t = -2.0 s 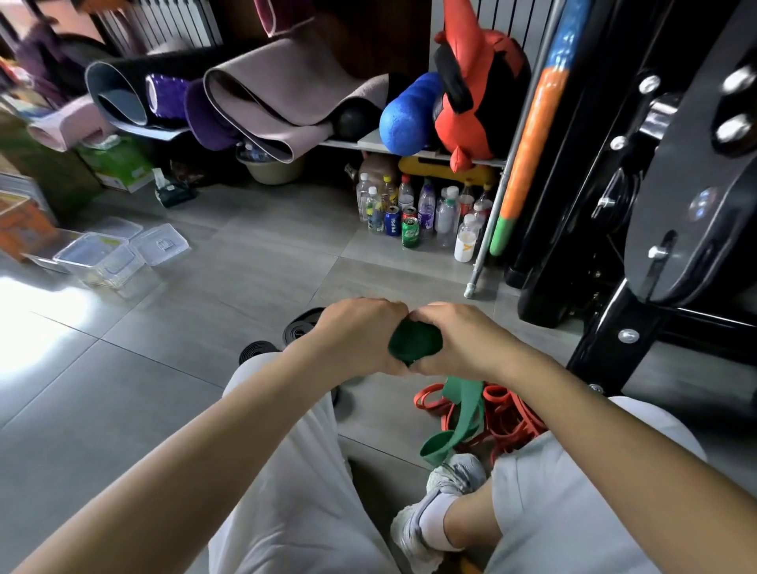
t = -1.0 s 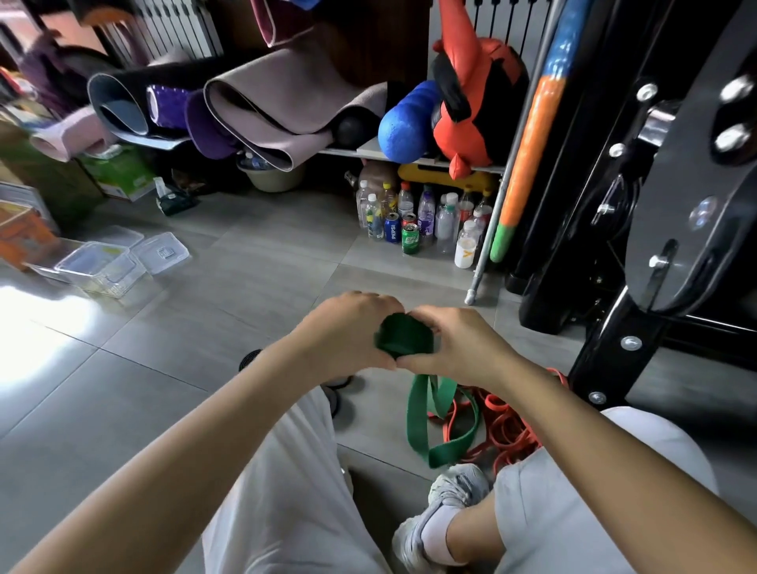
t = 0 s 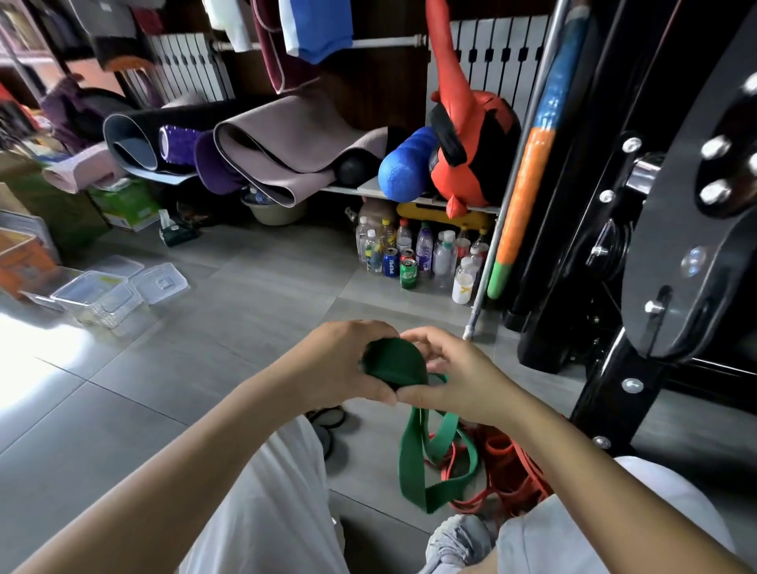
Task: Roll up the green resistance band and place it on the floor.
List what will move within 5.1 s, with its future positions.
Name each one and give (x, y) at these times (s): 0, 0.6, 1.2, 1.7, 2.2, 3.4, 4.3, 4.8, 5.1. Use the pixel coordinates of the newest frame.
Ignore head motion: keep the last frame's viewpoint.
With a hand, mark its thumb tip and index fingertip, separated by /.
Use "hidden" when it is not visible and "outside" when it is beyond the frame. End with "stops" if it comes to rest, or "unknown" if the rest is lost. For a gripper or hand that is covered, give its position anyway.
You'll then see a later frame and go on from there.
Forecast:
green resistance band: (395, 363) (392, 370) (405, 393) (386, 368) (360, 264) (407, 305) (404, 365) (400, 342) (398, 365)
left hand: (400, 394)/(406, 340) (396, 402)/(395, 347) (409, 429)/(411, 341) (390, 398)/(395, 340) (367, 297)/(355, 231) (407, 335)/(410, 276) (404, 383)/(398, 342) (401, 369)/(394, 320) (399, 404)/(405, 309)
right hand: (394, 394)/(391, 348) (393, 402)/(388, 358) (401, 423)/(405, 396) (404, 422)/(401, 356) (389, 313)/(392, 254) (405, 363)/(408, 295) (399, 399)/(404, 346) (417, 388)/(412, 333) (391, 394)/(391, 350)

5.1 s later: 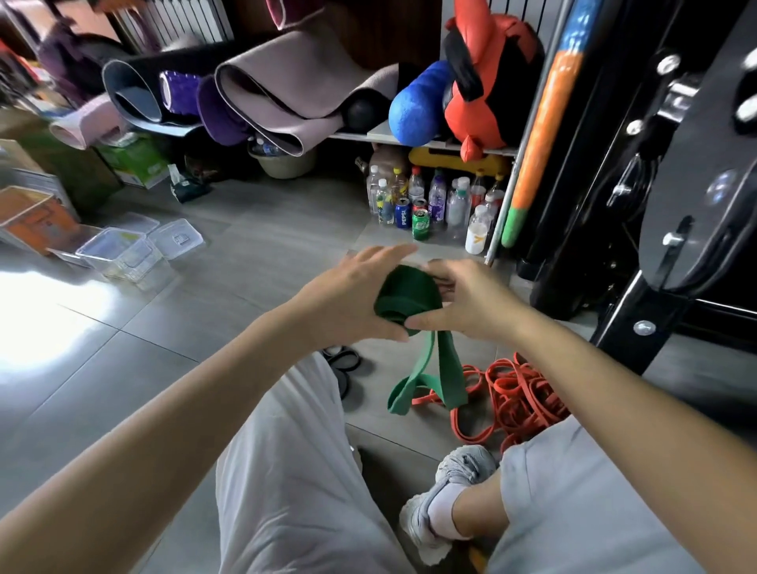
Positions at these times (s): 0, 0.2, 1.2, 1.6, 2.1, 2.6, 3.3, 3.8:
green resistance band: (408, 298) (399, 298) (399, 286) (409, 291) (401, 273) (415, 261) (408, 296) (405, 273)
left hand: (409, 334)/(415, 244) (401, 318)/(407, 267) (393, 311)/(394, 262) (407, 331)/(403, 266) (409, 296)/(409, 250) (421, 273)/(415, 249) (404, 335)/(406, 267) (409, 303)/(399, 249)
right hand: (401, 325)/(401, 285) (401, 328)/(409, 270) (413, 309)/(409, 263) (415, 315)/(409, 274) (423, 331)/(418, 285) (436, 302)/(436, 263) (422, 322)/(418, 284) (433, 313)/(429, 260)

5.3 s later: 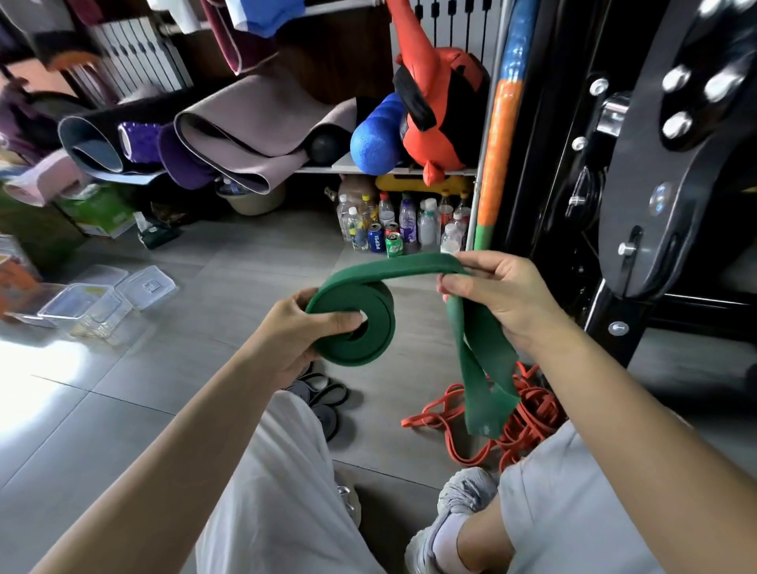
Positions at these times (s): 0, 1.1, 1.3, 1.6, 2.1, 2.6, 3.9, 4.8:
green resistance band: (356, 317) (386, 348) (393, 338) (384, 326) (396, 351) (330, 313) (354, 337) (383, 362)
left hand: (368, 327)/(358, 299) (384, 362)/(377, 321) (394, 352)/(389, 315) (380, 342)/(371, 297) (406, 380)/(406, 297) (350, 320)/(332, 274) (373, 341)/(352, 296) (395, 371)/(389, 297)
right hand: (440, 286)/(441, 260) (388, 362)/(384, 321) (407, 363)/(401, 313) (415, 360)/(409, 303) (399, 365)/(390, 322) (450, 436)/(435, 403) (391, 358)/(383, 317) (397, 360)/(383, 306)

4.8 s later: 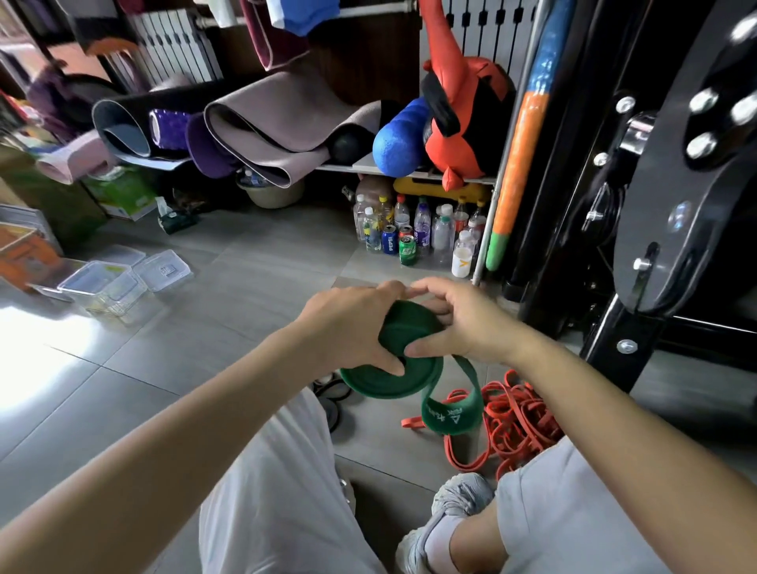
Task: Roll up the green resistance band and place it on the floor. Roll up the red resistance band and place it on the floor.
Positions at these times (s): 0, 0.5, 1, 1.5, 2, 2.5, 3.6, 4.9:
green resistance band: (396, 352) (372, 317) (358, 259) (358, 312) (357, 346) (329, 328) (364, 283) (364, 283)
red resistance band: (506, 423) (506, 423) (506, 423) (506, 423) (506, 423) (506, 423) (506, 423) (483, 241)
left hand: (406, 363)/(404, 292) (381, 322)/(357, 287) (361, 252)/(336, 246) (370, 331)/(366, 345) (355, 369)/(340, 372) (327, 369)/(305, 357) (360, 373)/(343, 350) (452, 165)/(463, 163)
right hand: (408, 353)/(399, 300) (410, 338)/(425, 315) (376, 272)/(387, 252) (375, 333)/(389, 333) (368, 362)/(383, 360) (340, 342)/(353, 338) (391, 371)/(399, 368) (464, 308)/(465, 301)

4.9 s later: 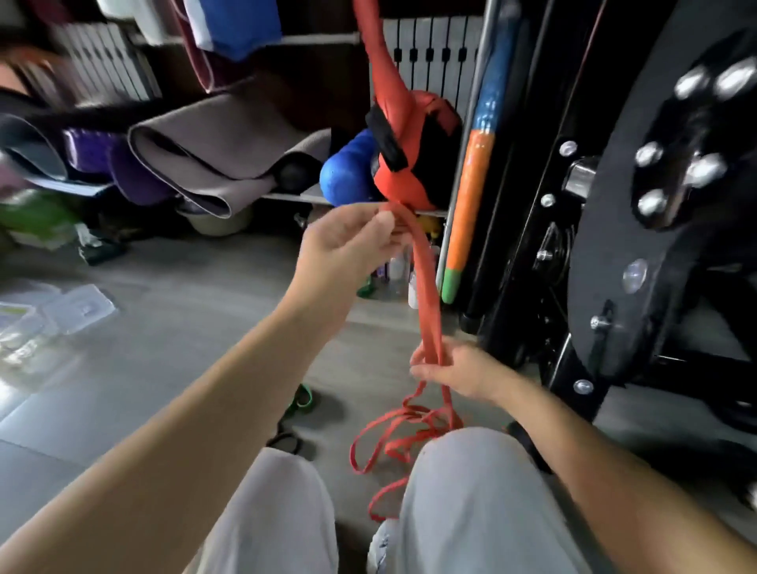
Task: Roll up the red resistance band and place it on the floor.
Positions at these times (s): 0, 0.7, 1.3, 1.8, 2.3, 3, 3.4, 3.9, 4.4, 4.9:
red resistance band: (427, 320) (395, 302) (367, 361) (391, 333) (403, 376) (400, 355) (389, 330) (398, 375) (385, 325) (379, 363)
left hand: (389, 219)/(401, 217) (317, 313)/(327, 312) (353, 346)/(370, 337) (365, 334)/(379, 325) (393, 381)/(398, 369) (391, 364)/(392, 335) (379, 339)/(382, 322) (391, 370)/(400, 360) (366, 329)/(376, 320) (373, 360)/(382, 350)
right hand: (415, 369)/(415, 362) (432, 325)/(447, 335) (386, 373)/(397, 323) (399, 352)/(392, 336) (398, 380)/(399, 376) (399, 367)/(392, 358) (395, 355)/(391, 331) (397, 379)/(389, 377) (391, 347)/(386, 331) (383, 369)/(379, 364)

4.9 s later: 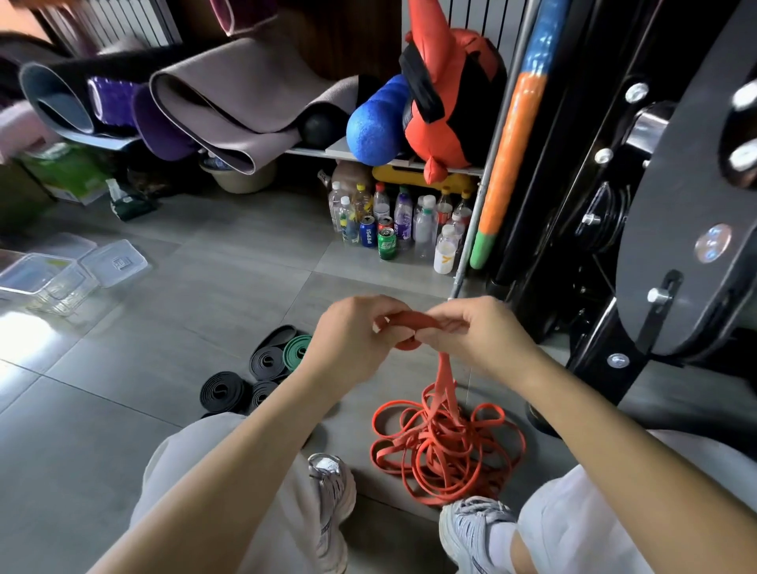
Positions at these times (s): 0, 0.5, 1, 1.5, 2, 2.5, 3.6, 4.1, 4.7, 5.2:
red resistance band: (408, 328) (409, 306) (406, 320) (402, 343) (402, 300) (402, 361) (409, 320) (397, 290) (359, 289) (387, 304)
left hand: (404, 325)/(414, 315) (400, 315)/(399, 298) (393, 320)/(399, 304) (397, 340)/(408, 326) (391, 305)/(390, 291) (399, 355)/(403, 343) (408, 320)/(413, 299) (396, 291)/(398, 283) (354, 289)/(353, 282) (392, 304)/(388, 298)
right hand: (415, 334)/(411, 330) (417, 327)/(412, 310) (410, 339)/(408, 321) (407, 348)/(402, 340) (416, 324)/(411, 306) (408, 367)/(404, 357) (415, 245)/(417, 235) (436, 394)/(430, 362) (423, 401)/(423, 406) (474, 232)/(460, 223)

